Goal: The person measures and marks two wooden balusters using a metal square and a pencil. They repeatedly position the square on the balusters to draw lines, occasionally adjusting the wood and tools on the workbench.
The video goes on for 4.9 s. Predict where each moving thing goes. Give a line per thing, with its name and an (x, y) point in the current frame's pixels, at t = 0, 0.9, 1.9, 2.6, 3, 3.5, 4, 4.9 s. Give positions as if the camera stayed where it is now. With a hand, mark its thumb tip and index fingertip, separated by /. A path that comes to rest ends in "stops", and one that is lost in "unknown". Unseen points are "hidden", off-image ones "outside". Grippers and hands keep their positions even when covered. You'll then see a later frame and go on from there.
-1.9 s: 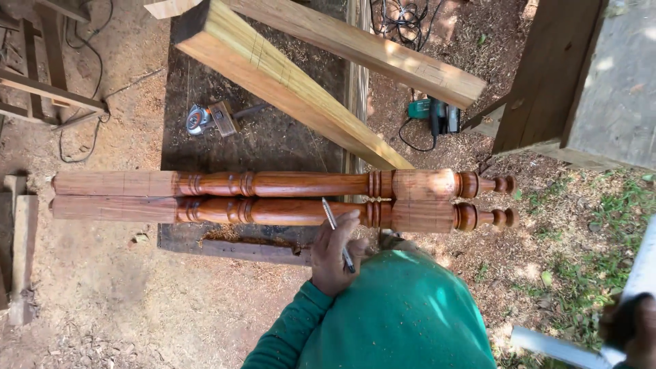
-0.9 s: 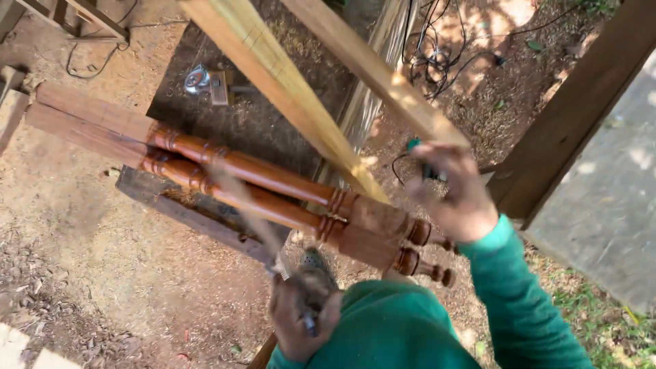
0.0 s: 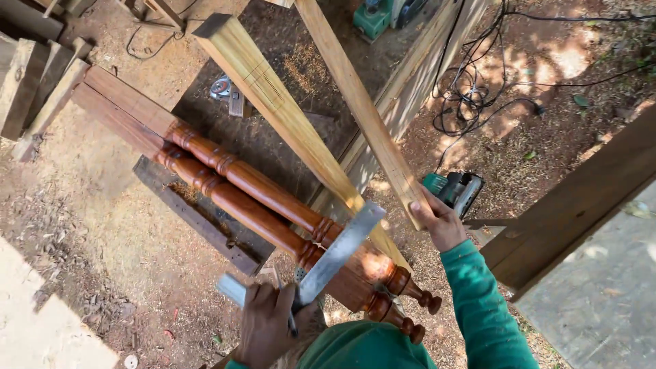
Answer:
metal try square: (323, 269) (346, 216) (344, 215) stops
slim marking pen: (286, 305) (318, 222) (316, 222) (311, 217) stops
long pale brown timber with pencil marks: (354, 97) (368, 102) stops
left hand: (314, 305)/(294, 287) (334, 236)/(328, 211) (330, 236)/(322, 213) (324, 233)/(317, 209) (319, 232)/(316, 209) (324, 231)/(316, 209) (309, 230)/(317, 208) (310, 232)/(317, 210)
right hand: (415, 206)/(418, 184) (416, 197)/(417, 190) (409, 198)/(409, 197) (423, 190)/(412, 206) stops

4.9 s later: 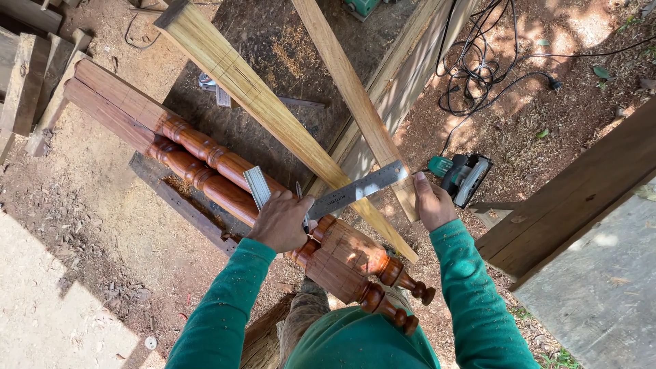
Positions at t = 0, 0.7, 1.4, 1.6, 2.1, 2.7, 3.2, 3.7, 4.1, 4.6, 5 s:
metal try square: (334, 201) (241, 247) (271, 344) (272, 341) (292, 332) (290, 328) (295, 328) (295, 314) stops
long pale brown timber with pencil marks: (350, 85) (369, 100) (352, 103) (348, 101) (351, 103) (350, 101) (352, 104) (377, 108) (372, 117) stops
left hand: (300, 223)/(308, 200) (275, 277)/(258, 271) (279, 352)/(288, 366) (281, 352)/(293, 366) (296, 346)/(300, 359) (296, 343)/(301, 358) (300, 344)/(302, 355) (302, 330)/(301, 341) stops
right hand: (415, 175)/(406, 190) (425, 179)/(423, 177) (411, 192)/(415, 181) (411, 194)/(411, 181) (418, 196)/(414, 175) (421, 200)/(415, 179) (421, 200)/(418, 177) (443, 194)/(431, 170) (428, 198)/(421, 173) stops

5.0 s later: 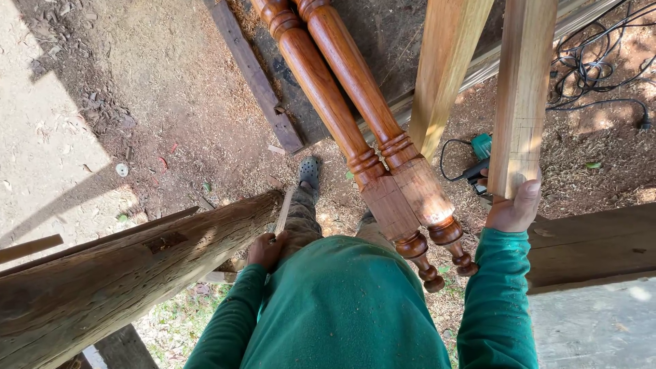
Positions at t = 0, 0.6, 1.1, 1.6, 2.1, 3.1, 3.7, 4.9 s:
metal try square: (282, 217) (283, 217) (266, 200) (343, 206) (348, 203) (357, 194) stops
slim marking pen: hidden hidden (256, 231) (311, 219) (313, 217) (322, 203) stops
left hand: (285, 233)/(278, 241) (285, 232)/(280, 240) (280, 227)/(270, 227) (331, 228)/(322, 209) (334, 225)/(326, 206) (338, 213)/(336, 191) stops
right hand: (536, 184)/(521, 154) (536, 182)/(522, 151) (537, 181)/(522, 151) (542, 177)/(534, 146) (542, 180)/(535, 149) stops

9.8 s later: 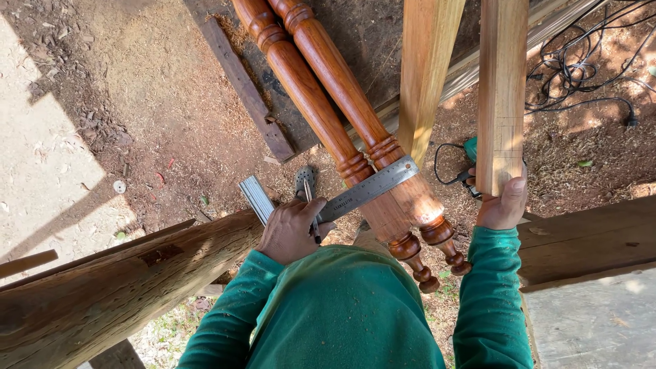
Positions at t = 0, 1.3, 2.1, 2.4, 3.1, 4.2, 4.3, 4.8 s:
metal try square: (345, 201) (335, 212) (323, 205) (299, 195) (266, 188) stops
slim marking pen: (312, 211) (298, 231) (293, 234) (281, 231) (265, 235) stops
long pale brown timber with pencil marks: (503, 59) (499, 33) (493, 28) (494, 23) (493, 16) (489, 12) (491, 17) (487, 19)
left hand: (328, 221)/(324, 200) (317, 243)/(311, 222) (313, 242)/(304, 220) (303, 232)/(293, 213) (282, 227)/(282, 221) stops
right hand: (522, 180)/(517, 150) (509, 170)/(489, 159) (501, 176)/(481, 170) (503, 180)/(482, 170) (493, 184)/(506, 157) (477, 189)/(517, 150) (482, 195)/(524, 154) (487, 192)/(526, 153)

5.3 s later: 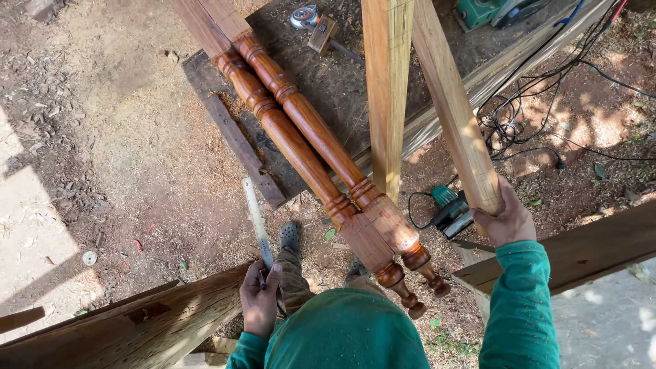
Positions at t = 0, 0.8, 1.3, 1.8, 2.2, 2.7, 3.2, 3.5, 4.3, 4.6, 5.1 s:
metal try square: (259, 234) (229, 216) (208, 181) (254, 177) (244, 156) (203, 128) (237, 42) (279, 54) (271, 48) (274, 44) (275, 44)
slim marking pen: (261, 279) (234, 261) hidden hidden hidden hidden (219, 70) (258, 77) (259, 85) stops
long pale brown timber with pencil marks: (445, 82) (438, 83) (467, 75) stops
left hand: (278, 269)/(277, 265) (246, 250)/(247, 245) (220, 186)/(221, 197) (250, 184)/(245, 192) (237, 167)/(237, 175) (211, 133)/(214, 143) (232, 70)/(227, 71) (273, 81)/(266, 71) (270, 76)/(262, 67) stops
right hand: (474, 216)/(496, 177) (498, 216)/(530, 199) unknown

